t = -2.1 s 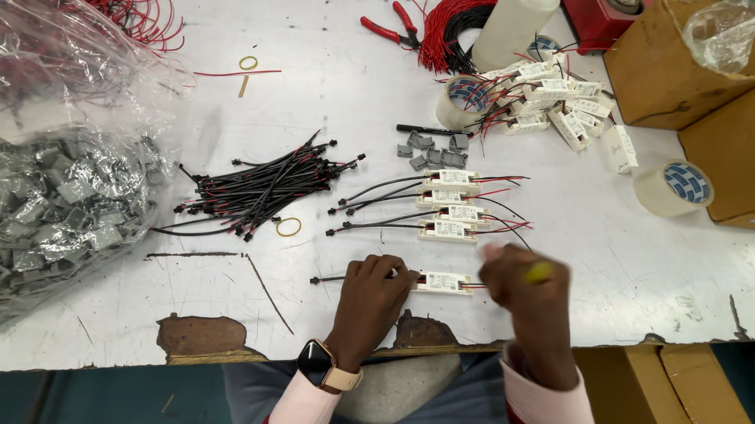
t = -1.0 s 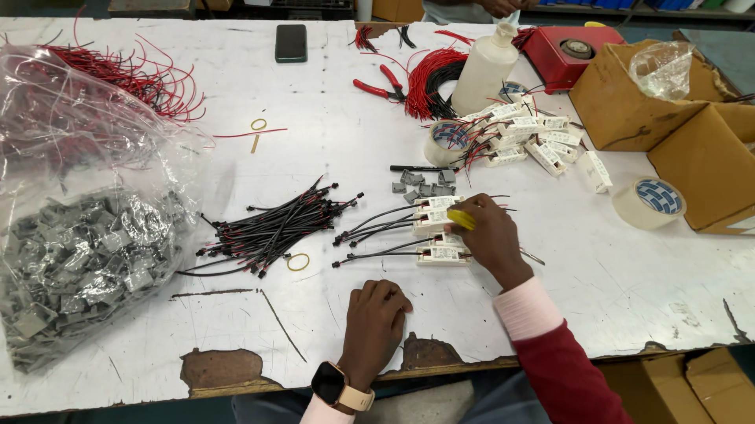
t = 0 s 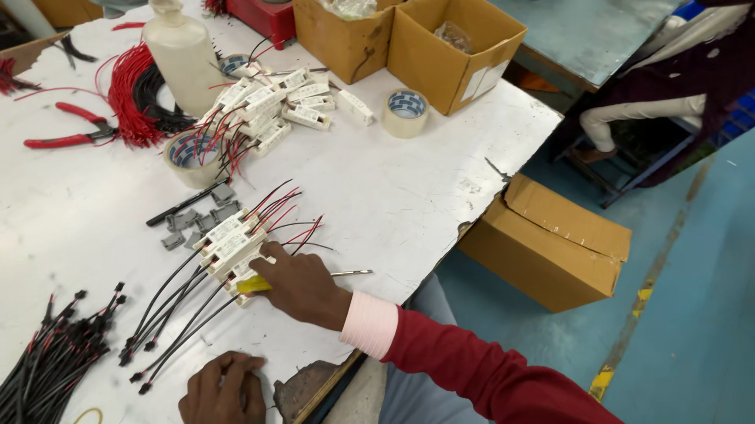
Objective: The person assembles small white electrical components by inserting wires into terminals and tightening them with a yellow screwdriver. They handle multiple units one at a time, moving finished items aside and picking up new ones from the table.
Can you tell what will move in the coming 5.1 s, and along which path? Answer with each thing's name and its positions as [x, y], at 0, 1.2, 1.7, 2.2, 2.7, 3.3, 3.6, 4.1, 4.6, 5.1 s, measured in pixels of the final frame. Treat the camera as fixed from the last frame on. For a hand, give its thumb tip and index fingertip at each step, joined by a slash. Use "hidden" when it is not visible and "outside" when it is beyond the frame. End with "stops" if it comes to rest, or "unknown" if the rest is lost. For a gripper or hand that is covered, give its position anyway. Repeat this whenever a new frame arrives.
yellow screwdriver: [255, 285] [409, 144] [384, 79] [398, 137] [436, 121] [353, 53] [418, 57] [355, 88] [391, 108] [453, 66]
white wired module: hidden hidden hidden hidden hidden hidden [380, 90] [370, 139] stops
white wired module: hidden hidden hidden [351, 117] [357, 191] stops
white wired module: [355, 108] [407, 164] [430, 234] stops
bunch of white wired modules: [307, 101] [307, 101] [368, 73] [392, 116] [417, 183] stops
white wired module: hidden hidden hidden hidden [348, 84] [348, 84] [348, 84] [345, 89] [366, 103] [353, 150]
left hand: [248, 379]/[257, 362] [289, 338]/[296, 331] [294, 337]/[296, 331] [285, 336]/[293, 331] [289, 336]/[296, 328] [294, 340]/[295, 338] [296, 346]/[297, 341] [290, 344]/[294, 343] [281, 337]/[287, 334] [276, 336]/[282, 331]
right hand: [266, 290]/[254, 263] [407, 155]/[415, 148] [388, 110]/[366, 63] [410, 150]/[397, 111] [423, 146]/[418, 119] [343, 58]/[351, 45] [398, 76]/[401, 77] [359, 98]/[352, 83] [377, 122]/[393, 114] [431, 83]/[430, 83]

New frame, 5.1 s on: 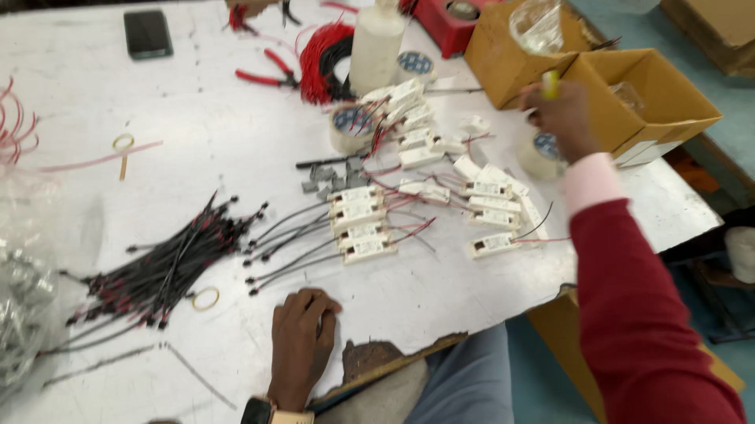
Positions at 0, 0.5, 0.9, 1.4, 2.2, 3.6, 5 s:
yellow screwdriver: [550, 87] [442, 157] [445, 159] [444, 229] [367, 317] [404, 322] [425, 345]
white wired module: [356, 210] [357, 223] [349, 220] [308, 219] [295, 224] stops
white wired module: [448, 146] [430, 167] [434, 169] [412, 239] [343, 317] [334, 306] [334, 306]
row of white wired modules: [361, 226] [365, 237] [351, 233] [314, 232] [301, 235] stops
black connector cable: hidden hidden hidden hidden [138, 273] [322, 354] [363, 360]
left hand: [331, 314]/[336, 310] [375, 269]/[363, 194] [363, 266]/[352, 202] [327, 263]/[310, 198] [153, 267]/[138, 255] [341, 354]/[335, 337] [365, 364]/[363, 351]
right hand: [522, 101]/[521, 101] [446, 170]/[434, 149] [443, 175]/[438, 152] [430, 250]/[430, 221] [354, 325]/[350, 302] [369, 322]/[359, 321] [381, 335]/[385, 334]

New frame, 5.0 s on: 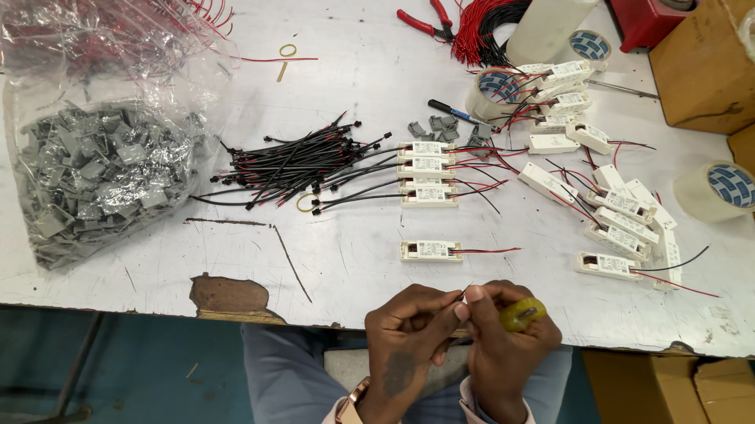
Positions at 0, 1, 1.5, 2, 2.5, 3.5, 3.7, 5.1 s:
yellow screwdriver: [520, 314] [477, 301] [471, 272] [542, 243] [492, 246] [497, 238] [491, 237] [482, 236]
white wired module: [431, 251] [431, 251] [427, 266] [438, 271] stops
black connector cable: [454, 303] [411, 276] [327, 276] [332, 282] [335, 285] [337, 300] [338, 299] [344, 293]
left hand: [457, 306]/[458, 295] [416, 282]/[417, 273] [405, 262]/[403, 259] [411, 274]/[407, 271] [414, 277]/[408, 276] stops
right hand: [478, 288]/[481, 290] [444, 283]/[441, 291] [444, 271]/[448, 250] [593, 215]/[540, 268] [521, 211]/[499, 263] [512, 205]/[507, 254] [505, 205]/[501, 255] [498, 206]/[492, 254]

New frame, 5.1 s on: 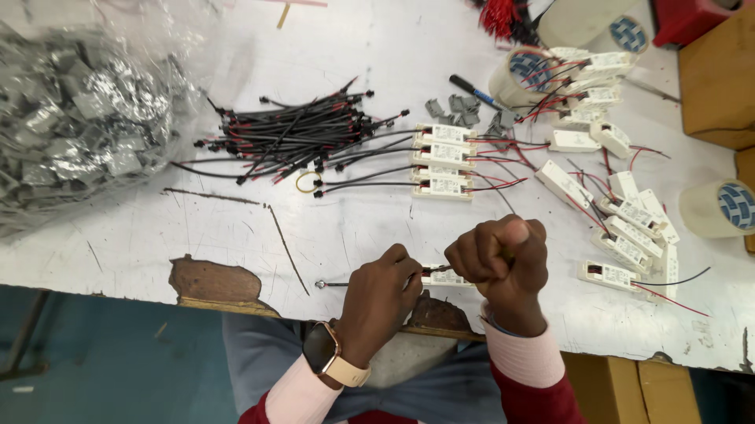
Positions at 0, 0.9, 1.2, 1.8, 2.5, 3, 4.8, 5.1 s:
yellow screwdriver: [505, 252] [553, 308] [556, 306] [570, 188] [549, 303] [522, 286] [455, 309] [476, 326]
white wired module: [446, 277] [440, 181] stops
white wired module: [564, 185] [564, 185] [564, 185] [563, 185] [501, 294] [450, 270] stops
black connector cable: [336, 284] [335, 183] [334, 180] [359, 176] stops
left hand: [417, 277]/[414, 278] [423, 198]/[432, 173] [440, 193]/[443, 138] [461, 309]/[462, 263] [439, 291]/[444, 273] outside unknown
right hand: [532, 223]/[511, 270] [580, 279]/[559, 323] [575, 277]/[558, 319] [553, 199]/[566, 179] [512, 304]/[519, 275] [483, 283]/[491, 253] [444, 302]/[431, 300] [444, 316]/[443, 319]

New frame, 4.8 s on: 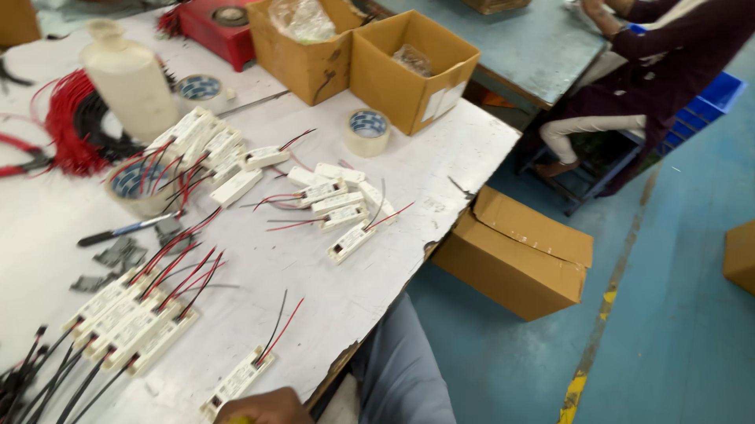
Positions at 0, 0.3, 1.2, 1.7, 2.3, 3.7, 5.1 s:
yellow screwdriver: [241, 419] [261, 416] [258, 422] [246, 423] [259, 423] [201, 346] [319, 304]
white wired module: [238, 382] [238, 382] [238, 382] [238, 382] [238, 382] [235, 382] [248, 407]
right hand: outside outside outside outside outside [181, 310]/[226, 350] [311, 274]/[325, 328]

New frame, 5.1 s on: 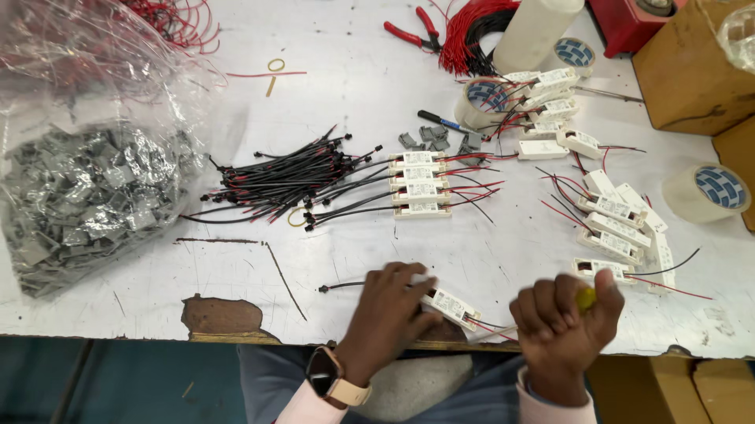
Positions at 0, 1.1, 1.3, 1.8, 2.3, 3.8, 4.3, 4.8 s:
yellow screwdriver: [584, 299] [496, 303] [494, 304] [495, 300] [494, 300] [491, 299] [497, 298] [500, 295]
white wired module: [419, 173] [419, 173] [419, 173] [431, 165] [431, 164] [428, 166] [421, 162] [421, 162]
white wired module: [451, 307] [425, 201] [423, 206] [428, 201] [430, 197] stops
black connector cable: [350, 284] [330, 246] hidden hidden hidden hidden [355, 219] [355, 219]
left hand: [433, 314]/[430, 282] [424, 226]/[414, 184] [426, 242]/[415, 147] [421, 231]/[429, 144] [422, 225]/[432, 142] [421, 227]/[429, 142] [344, 190]/[332, 151] [281, 170]/[268, 160]
right hand: [603, 273]/[570, 320] [476, 291]/[493, 325] [475, 292]/[492, 327] [475, 290]/[492, 323] [475, 288]/[492, 323] [473, 288]/[490, 322] [478, 286]/[493, 318] [479, 283]/[493, 315]

